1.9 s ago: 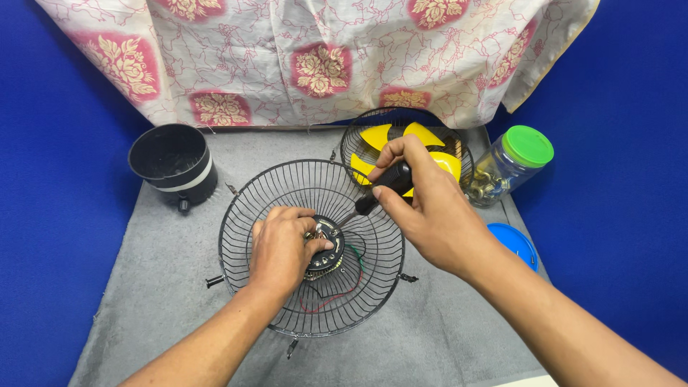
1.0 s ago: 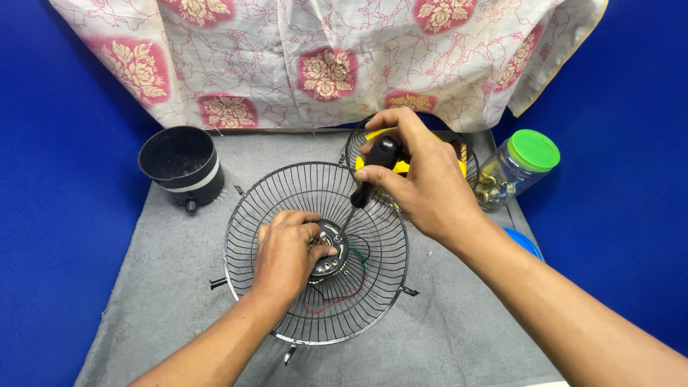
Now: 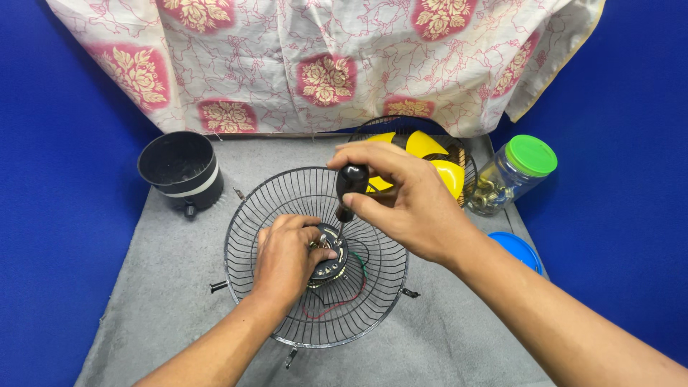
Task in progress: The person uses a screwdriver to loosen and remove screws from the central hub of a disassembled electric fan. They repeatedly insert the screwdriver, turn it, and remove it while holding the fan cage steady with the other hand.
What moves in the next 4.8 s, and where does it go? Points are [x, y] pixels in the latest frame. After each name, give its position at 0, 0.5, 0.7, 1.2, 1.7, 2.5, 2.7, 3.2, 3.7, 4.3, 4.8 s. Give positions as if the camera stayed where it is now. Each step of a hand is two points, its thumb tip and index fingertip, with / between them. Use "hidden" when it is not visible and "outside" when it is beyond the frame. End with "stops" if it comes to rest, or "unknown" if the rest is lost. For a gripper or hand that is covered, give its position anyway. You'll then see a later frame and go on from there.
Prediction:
black-handled flathead screwdriver: [348, 200] [351, 206] [360, 206] [375, 211] [376, 209] [372, 194] [356, 192] [355, 202] [354, 209] [379, 201] [387, 219]
right hand: [347, 201]/[340, 164] [349, 212]/[329, 176] [351, 207]/[352, 183] [381, 210]/[367, 185] [385, 210]/[379, 183] [370, 185]/[363, 142] [339, 186]/[343, 157] [341, 192]/[338, 163] [340, 232]/[349, 212] [375, 203]/[395, 182] [389, 213]/[397, 209]

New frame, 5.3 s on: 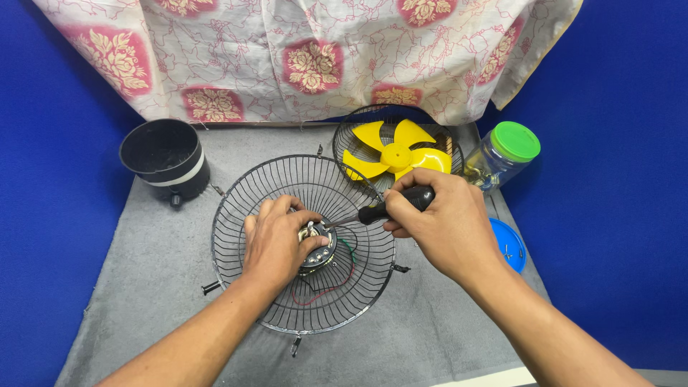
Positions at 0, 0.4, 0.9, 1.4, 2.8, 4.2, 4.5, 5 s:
black-handled flathead screwdriver: [380, 211] [381, 212] [376, 221] [373, 221] [375, 206] [372, 198] [365, 202] [375, 211]
right hand: [389, 195]/[392, 201] [390, 194]/[394, 205] [371, 210]/[383, 216] [381, 226]/[384, 212] [381, 207]/[394, 197] [374, 191]/[392, 186] [368, 204]/[386, 182] [379, 211]/[388, 185]

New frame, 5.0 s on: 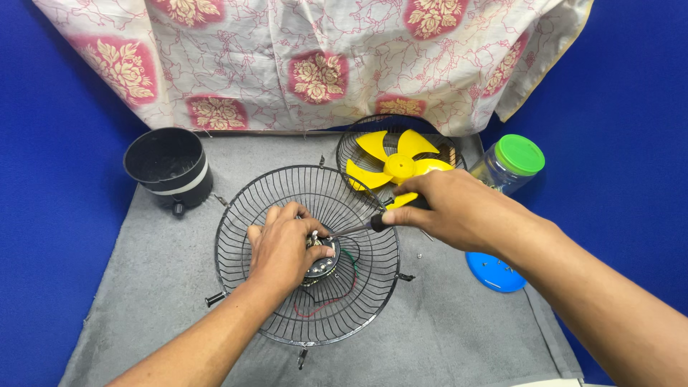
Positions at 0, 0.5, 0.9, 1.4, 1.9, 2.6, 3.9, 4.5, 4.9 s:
black-handled flathead screwdriver: [382, 221] [387, 218] [386, 223] [367, 222] [362, 221] [355, 219] [376, 224] [381, 250] [378, 235]
left hand: [332, 256]/[327, 236] [333, 256]/[326, 235] [332, 256]/[328, 237] [333, 256]/[329, 238] [331, 255]/[327, 237] [324, 257]/[323, 235] [328, 256]/[324, 234] [316, 248]/[305, 221] [192, 217]/[190, 212]
right hand: [387, 222]/[395, 196] [398, 224]/[397, 199] [388, 231]/[390, 206] [363, 217]/[375, 208] [367, 227]/[367, 209] [359, 234]/[365, 205] [381, 228]/[390, 215] [387, 265]/[388, 246] [381, 245]/[384, 229]

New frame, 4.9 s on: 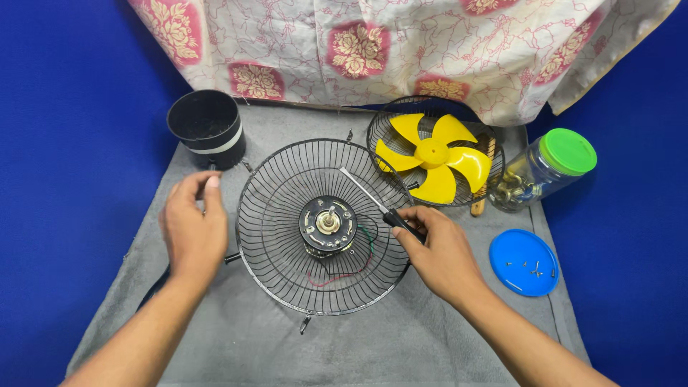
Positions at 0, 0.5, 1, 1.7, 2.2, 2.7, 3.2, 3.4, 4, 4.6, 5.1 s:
black-handled flathead screwdriver: [393, 219] [408, 225] [445, 225] [441, 242] [446, 245] stops
black-handled Phillips screwdriver: [161, 282] [179, 256] [273, 223] [334, 230] [375, 213] [428, 193] [386, 178] [372, 175] [361, 174] [359, 181] [351, 181]
left hand: [217, 184]/[216, 179] [194, 241]/[194, 229] [280, 179]/[298, 170] [330, 194]/[343, 188] [350, 182]/[353, 178] [327, 230]/[325, 204] [330, 239]/[330, 215] [329, 241]/[331, 213] [326, 243]/[335, 208] [327, 244]/[340, 212] [327, 245]/[339, 213]
right hand: [397, 230]/[403, 215] [412, 240]/[415, 227] [449, 236]/[442, 232] [448, 244]/[457, 227] [373, 260]/[379, 210] [424, 189]/[436, 168] [387, 180]/[407, 155] [378, 175]/[399, 151] [377, 174]/[405, 152] [373, 179]/[400, 155] [365, 179]/[391, 149]

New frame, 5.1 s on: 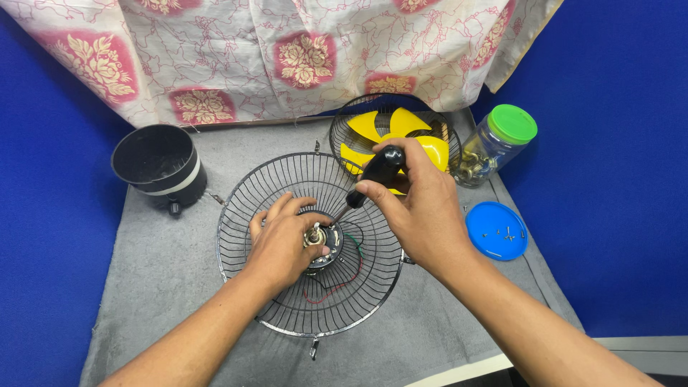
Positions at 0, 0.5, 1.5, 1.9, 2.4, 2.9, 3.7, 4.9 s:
black-handled Phillips screwdriver: [364, 189] [355, 182] [364, 184] [365, 183] [363, 183] [366, 182] [353, 175] [349, 180]
left hand: [325, 256]/[331, 221] [325, 257]/[329, 224] [324, 258]/[325, 218] [325, 258]/[325, 219] [325, 260]/[327, 220] [324, 261]/[330, 222] [323, 262]/[330, 224] [330, 270]/[329, 222]
right hand: [360, 184]/[381, 150] [345, 161]/[358, 135] [363, 167]/[355, 127] [361, 162]/[371, 136] [345, 164]/[366, 151] [357, 167]/[372, 140] [351, 158]/[345, 124] [343, 154]/[332, 139]

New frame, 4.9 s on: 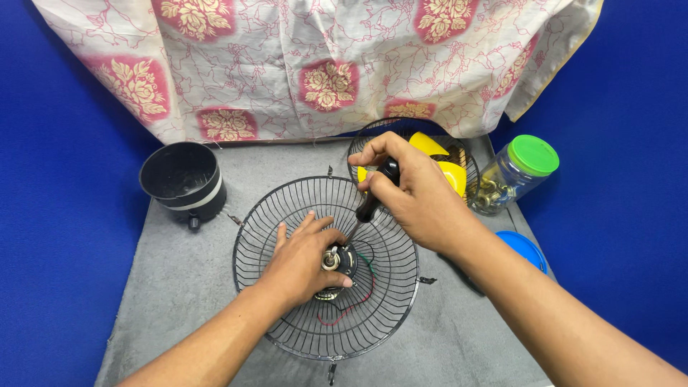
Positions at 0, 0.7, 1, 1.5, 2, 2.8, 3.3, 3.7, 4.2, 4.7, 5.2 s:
right hand: [367, 176]/[357, 162] [363, 181]/[359, 156] [366, 188]/[382, 154] [361, 181]/[361, 138] [368, 182]/[358, 146] [359, 171]/[371, 148] [359, 181]/[373, 154] [368, 187]/[367, 138] [366, 184]/[373, 155] [368, 186]/[382, 171] [381, 187]/[393, 178]

